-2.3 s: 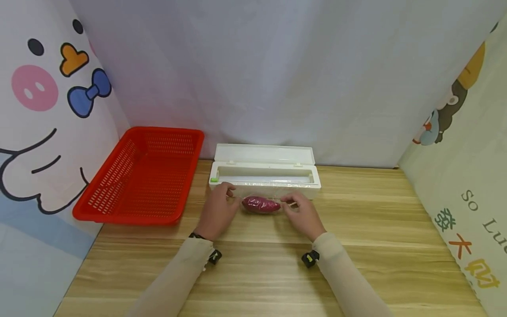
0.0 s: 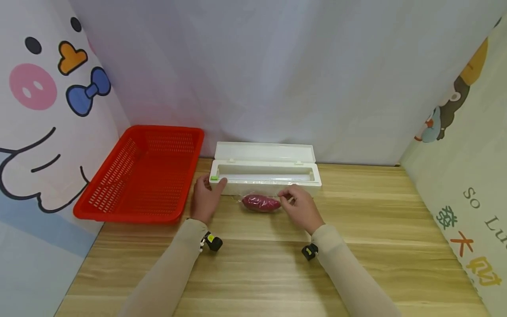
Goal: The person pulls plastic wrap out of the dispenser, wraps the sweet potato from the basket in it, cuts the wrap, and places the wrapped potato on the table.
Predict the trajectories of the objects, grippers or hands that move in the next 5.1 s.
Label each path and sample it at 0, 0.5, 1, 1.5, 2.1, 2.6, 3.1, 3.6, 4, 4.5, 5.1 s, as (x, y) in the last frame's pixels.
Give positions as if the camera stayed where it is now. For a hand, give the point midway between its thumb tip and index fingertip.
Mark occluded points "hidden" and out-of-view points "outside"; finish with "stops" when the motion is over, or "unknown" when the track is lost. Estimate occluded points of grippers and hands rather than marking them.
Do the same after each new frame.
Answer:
right hand: (275, 195) (271, 186) (239, 180) (226, 178) (216, 179) (215, 181) (212, 182) (212, 183) (213, 183) (215, 183) (213, 178)

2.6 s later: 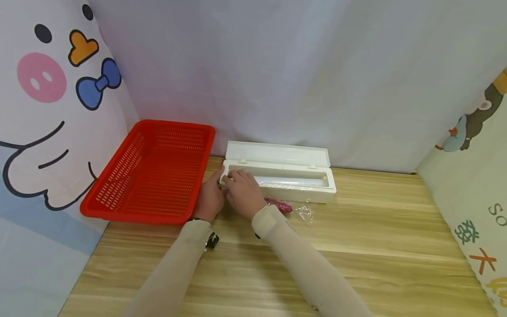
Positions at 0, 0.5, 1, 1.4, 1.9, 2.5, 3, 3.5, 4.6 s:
right hand: (225, 182) (222, 183) (222, 184) (223, 184) (225, 184) (223, 178) (224, 179) (227, 179) (236, 184)

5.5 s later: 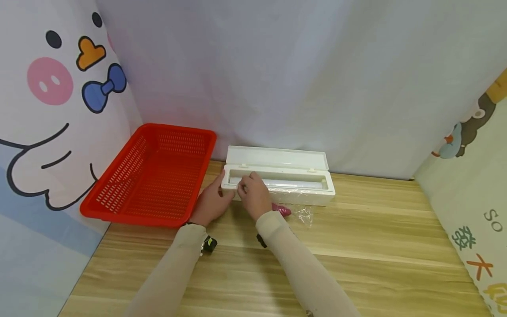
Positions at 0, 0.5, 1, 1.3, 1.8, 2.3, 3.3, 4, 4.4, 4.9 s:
right hand: (238, 185) (237, 185) (237, 185) (237, 186) (240, 187) (242, 186) (241, 185) (248, 187) (252, 187) (253, 186)

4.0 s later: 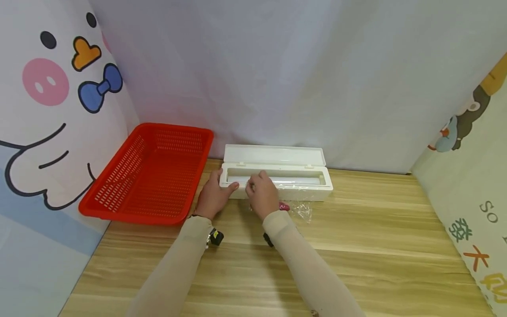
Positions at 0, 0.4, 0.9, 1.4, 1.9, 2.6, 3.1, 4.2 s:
right hand: (246, 184) (250, 184) (251, 183) (251, 183) (252, 183) (255, 183) (257, 184) (261, 184)

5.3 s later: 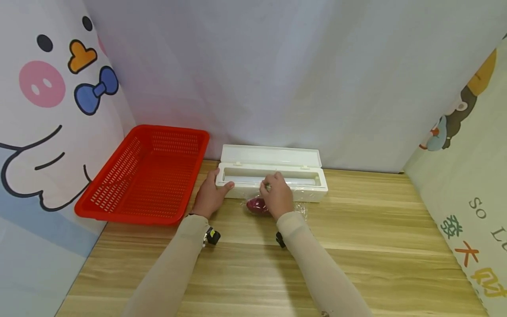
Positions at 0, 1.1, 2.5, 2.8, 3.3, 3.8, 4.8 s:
right hand: (259, 184) (263, 185) (267, 182) (267, 183) (267, 184) stops

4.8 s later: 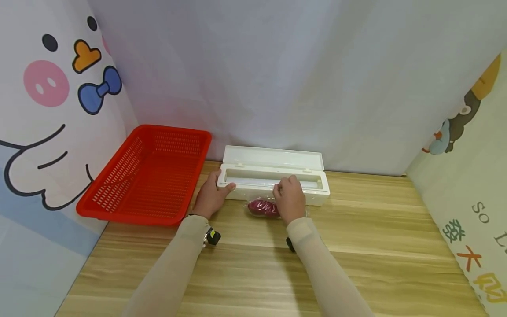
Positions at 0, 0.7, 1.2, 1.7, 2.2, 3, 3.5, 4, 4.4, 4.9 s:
right hand: (273, 186) (274, 186) (275, 187) (278, 188) (283, 188) (286, 187) (287, 187) (289, 187) stops

